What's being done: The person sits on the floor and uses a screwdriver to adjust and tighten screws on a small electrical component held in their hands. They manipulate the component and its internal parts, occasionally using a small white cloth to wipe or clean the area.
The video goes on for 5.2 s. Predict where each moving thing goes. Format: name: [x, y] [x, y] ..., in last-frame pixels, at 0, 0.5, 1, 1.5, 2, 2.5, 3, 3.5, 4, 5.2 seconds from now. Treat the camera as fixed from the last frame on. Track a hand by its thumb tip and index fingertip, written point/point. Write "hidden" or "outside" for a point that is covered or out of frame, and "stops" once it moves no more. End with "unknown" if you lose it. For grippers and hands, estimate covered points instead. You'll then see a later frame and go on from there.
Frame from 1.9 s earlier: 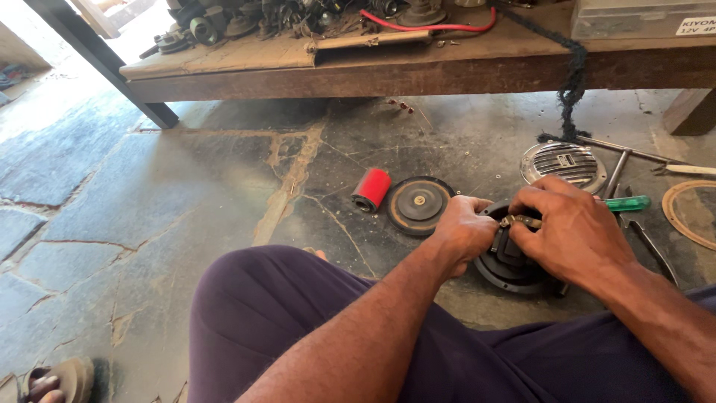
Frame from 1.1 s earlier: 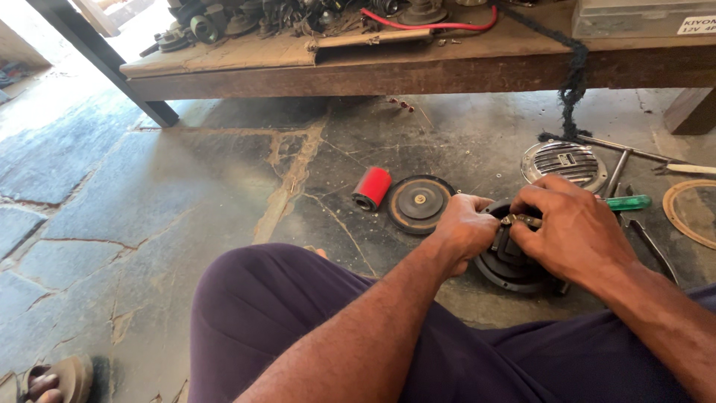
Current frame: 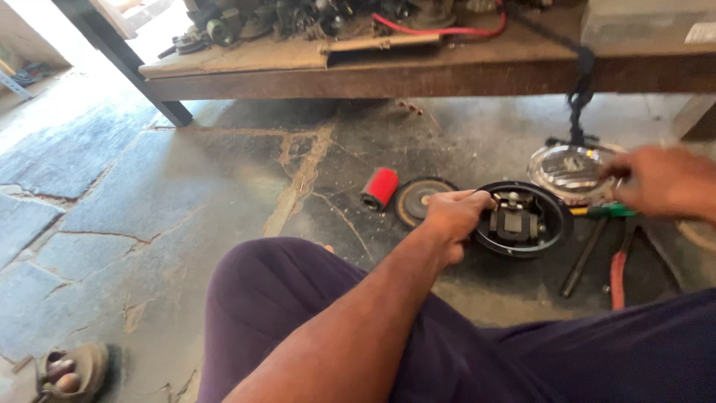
black round horn housing: [520, 219] [468, 171] [418, 167] [419, 166] [438, 170] [441, 175] [447, 177] [445, 176] [469, 176] [541, 238]
green and yellow screwdriver: [604, 210] [587, 177] [599, 96] [581, 122] [593, 137] [589, 142] [598, 157] [590, 160] [588, 163] [571, 202]
small dark sandpaper strip: [613, 171] [640, 165] hidden hidden hidden hidden hidden hidden hidden hidden
left hand: [493, 199]/[500, 197] [446, 176]/[466, 163] [413, 161]/[439, 154] [418, 158]/[441, 149] [437, 166]/[458, 156] [436, 171]/[456, 158] [438, 173]/[465, 165] [433, 176]/[459, 165] [449, 178]/[473, 167] [507, 186]/[519, 191]
right hand: [601, 202]/[598, 180] [599, 177]/[609, 161] [672, 76]/[642, 78] [668, 74]/[640, 73] [658, 76]/[646, 140] [636, 114]/[653, 131] [639, 131]/[632, 142] [639, 123]/[608, 162] [652, 128]/[627, 160] [549, 212]/[532, 186]

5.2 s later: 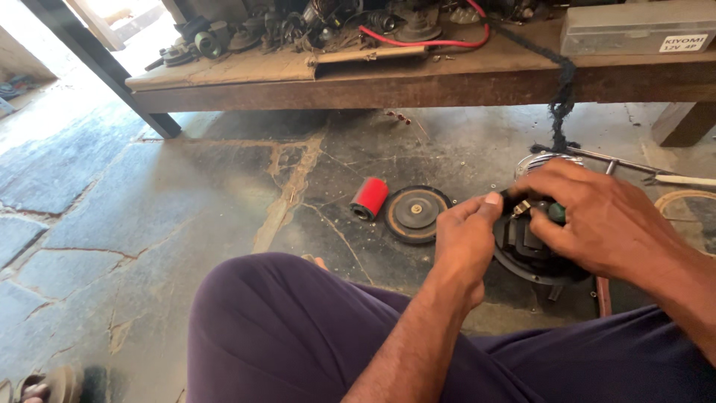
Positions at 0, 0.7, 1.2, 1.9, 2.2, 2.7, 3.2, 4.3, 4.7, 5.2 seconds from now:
black round horn housing: [531, 244] [525, 235] [522, 234] [525, 240] [521, 232] [452, 181] [428, 172] [416, 168] [424, 173] [424, 174]
green and yellow screwdriver: [556, 212] [552, 205] [553, 205] [550, 209] [585, 184] [595, 195] [576, 145] [555, 139] [559, 150] [555, 159]
left hand: [496, 193]/[508, 198] [482, 186]/[495, 198] [482, 185]/[499, 200] [508, 207]/[510, 213] [496, 207]/[496, 215] [434, 182]/[452, 171] [421, 182]/[433, 167] [414, 173]/[427, 158] [418, 177]/[435, 161] [415, 177]/[431, 164]
right hand: [538, 218]/[521, 193] [524, 205]/[516, 182] [525, 208]/[517, 186] [524, 213]/[515, 194] [544, 178]/[543, 154] [632, 127]/[609, 132] [631, 123]/[635, 122] [613, 107]/[612, 105] [605, 107]/[592, 130] [591, 137]/[582, 141]

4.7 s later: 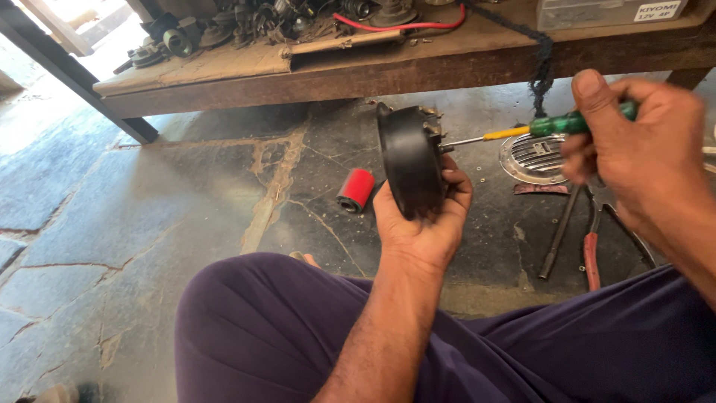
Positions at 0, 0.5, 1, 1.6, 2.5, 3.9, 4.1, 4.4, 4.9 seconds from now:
black round horn housing: [409, 160] [410, 162] [424, 165] [419, 168] [490, 234] [473, 227] stops
green and yellow screwdriver: [543, 128] [539, 137] [546, 136] [542, 141] [551, 190] [549, 249] stops
left hand: [405, 165]/[420, 148] [402, 166]/[416, 151] [410, 171]/[431, 158] [406, 174]/[427, 160] [468, 213]/[470, 208] unknown
right hand: [586, 81]/[574, 105] [574, 112]/[564, 118] [580, 113]/[566, 125] [565, 134]/[558, 130] [556, 193]/[561, 179] [503, 212]/[513, 192] [504, 217]/[513, 197] [504, 216]/[514, 197] [504, 222]/[516, 201]

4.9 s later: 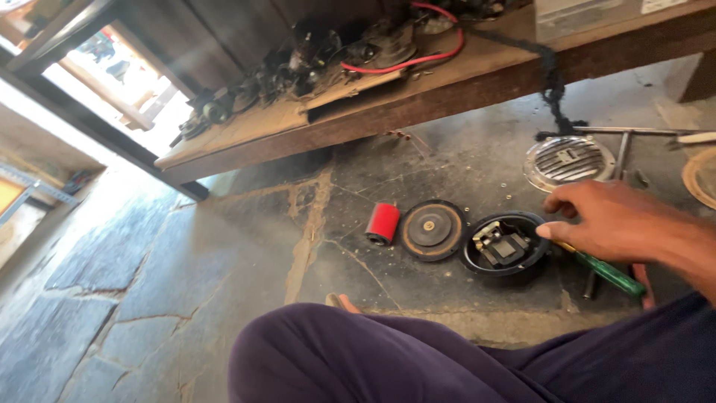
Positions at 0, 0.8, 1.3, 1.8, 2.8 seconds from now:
smartphone: hidden [213, 158] [230, 177] [246, 173] [218, 188]
left hand: [108, 394]/[171, 362] [156, 178]/[226, 138] [217, 175]/[240, 153] [237, 154]/[260, 155] [182, 194]/[226, 166]

